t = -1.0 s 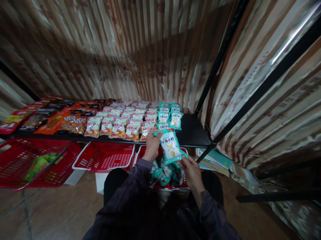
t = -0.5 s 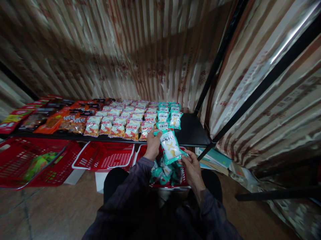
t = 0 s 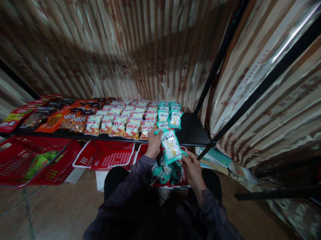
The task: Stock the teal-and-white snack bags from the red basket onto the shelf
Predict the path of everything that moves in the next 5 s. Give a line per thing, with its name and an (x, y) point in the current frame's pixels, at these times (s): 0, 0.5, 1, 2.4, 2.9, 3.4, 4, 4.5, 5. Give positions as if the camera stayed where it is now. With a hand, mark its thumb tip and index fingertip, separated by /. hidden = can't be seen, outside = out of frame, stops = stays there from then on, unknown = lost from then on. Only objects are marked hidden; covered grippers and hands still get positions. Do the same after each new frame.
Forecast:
teal-and-white snack bag: (171, 146) (174, 146) (171, 148) (176, 150) (175, 148) (174, 148) (174, 143) (174, 144) (175, 147)
left hand: (164, 129)/(160, 130) (166, 132)/(164, 130) (163, 135)/(161, 134) (166, 135)/(165, 135) (166, 132)/(165, 133) (165, 133)/(164, 132) (161, 130)/(161, 130) (162, 130)/(161, 130) (165, 131)/(163, 132)
right hand: (182, 154)/(184, 153) (186, 153)/(188, 152) (183, 153)/(185, 153) (188, 155)/(189, 153) (181, 163)/(174, 162) (175, 167)/(169, 166) (178, 164)/(174, 159) (185, 155)/(189, 154) (187, 154)/(189, 155)

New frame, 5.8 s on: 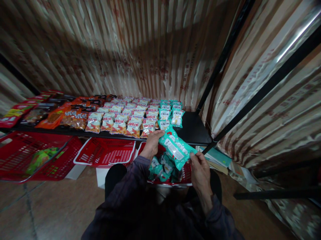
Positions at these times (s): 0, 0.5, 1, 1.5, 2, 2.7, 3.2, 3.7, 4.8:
teal-and-white snack bag: (177, 147) (177, 147) (173, 148) (173, 146) (178, 149) (183, 146) (182, 144) (180, 144) (184, 132)
left hand: (167, 132)/(164, 133) (168, 132)/(164, 134) (163, 135)/(162, 135) (163, 131)/(164, 134) (168, 136)/(166, 136) (170, 131)/(169, 134) (180, 141)/(174, 136) (179, 142)/(176, 136) (181, 131)/(180, 124)
right hand: (191, 153)/(191, 155) (193, 153)/(199, 147) (186, 162)/(179, 151) (187, 161)/(184, 149) (189, 156)/(187, 163) (188, 155)/(185, 155) (185, 154)/(183, 154) (184, 157)/(184, 155) (188, 138)/(189, 137)

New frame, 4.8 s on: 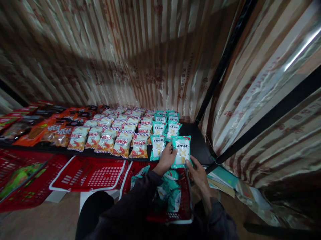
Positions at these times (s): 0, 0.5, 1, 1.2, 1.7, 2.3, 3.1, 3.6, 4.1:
teal-and-white snack bag: (182, 151) (178, 139) (175, 138) stops
left hand: (178, 150)/(176, 141) (174, 141)/(168, 131) (174, 143)/(167, 131) (175, 145)/(169, 132) (176, 146)/(173, 136) (162, 152)/(164, 142) (160, 153)/(159, 141) (160, 153)/(160, 143) (159, 149)/(162, 140)
right hand: (186, 160)/(187, 156) (180, 145)/(183, 143) (177, 144)/(179, 142) (176, 145)/(180, 140) (177, 145)/(180, 138) (175, 145)/(183, 137) (172, 147)/(181, 136) (167, 150)/(167, 144) (164, 147)/(167, 138)

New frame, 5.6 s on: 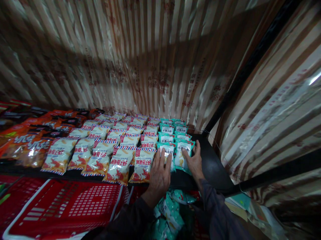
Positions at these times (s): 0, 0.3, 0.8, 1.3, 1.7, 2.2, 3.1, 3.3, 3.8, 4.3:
left hand: (167, 168)/(171, 155) (168, 169)/(171, 154) (171, 172)/(172, 157) (192, 164)/(186, 150) (190, 158)/(181, 145) (187, 155)/(178, 144) (186, 156)/(177, 144) (186, 158)/(178, 146) (189, 160)/(183, 148) (176, 174)/(176, 160)
right hand: (183, 149)/(197, 141) (180, 149)/(193, 140) (181, 148)/(191, 140) (184, 148)/(191, 140) (188, 147)/(191, 140) (188, 145)/(187, 139) (191, 145)/(192, 141) (191, 147)/(194, 142) (193, 157)/(196, 149) (189, 156)/(195, 147)

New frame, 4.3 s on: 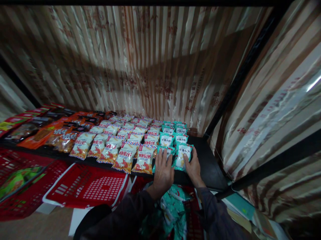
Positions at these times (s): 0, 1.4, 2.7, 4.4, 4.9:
left hand: (172, 168)/(173, 156) (168, 159)/(165, 147) (169, 160)/(168, 149) unknown
right hand: (185, 154)/(193, 147) (179, 157)/(184, 147) (180, 180)/(176, 170) (170, 208)/(170, 200) (176, 198)/(174, 196)

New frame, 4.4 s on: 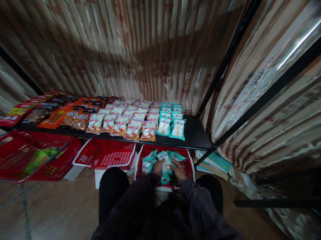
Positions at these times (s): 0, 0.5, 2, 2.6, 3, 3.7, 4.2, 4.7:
teal-and-white snack bag: (166, 164) (166, 165) (171, 155) (171, 144) (171, 144) (173, 149) (171, 154) (172, 154)
right hand: (169, 164)/(169, 161) (174, 155)/(172, 157) (179, 142)/(177, 141) (168, 157)/(169, 159) (169, 156)/(171, 157) (176, 158)/(175, 167) (176, 166)/(178, 176) (179, 164)/(181, 172)

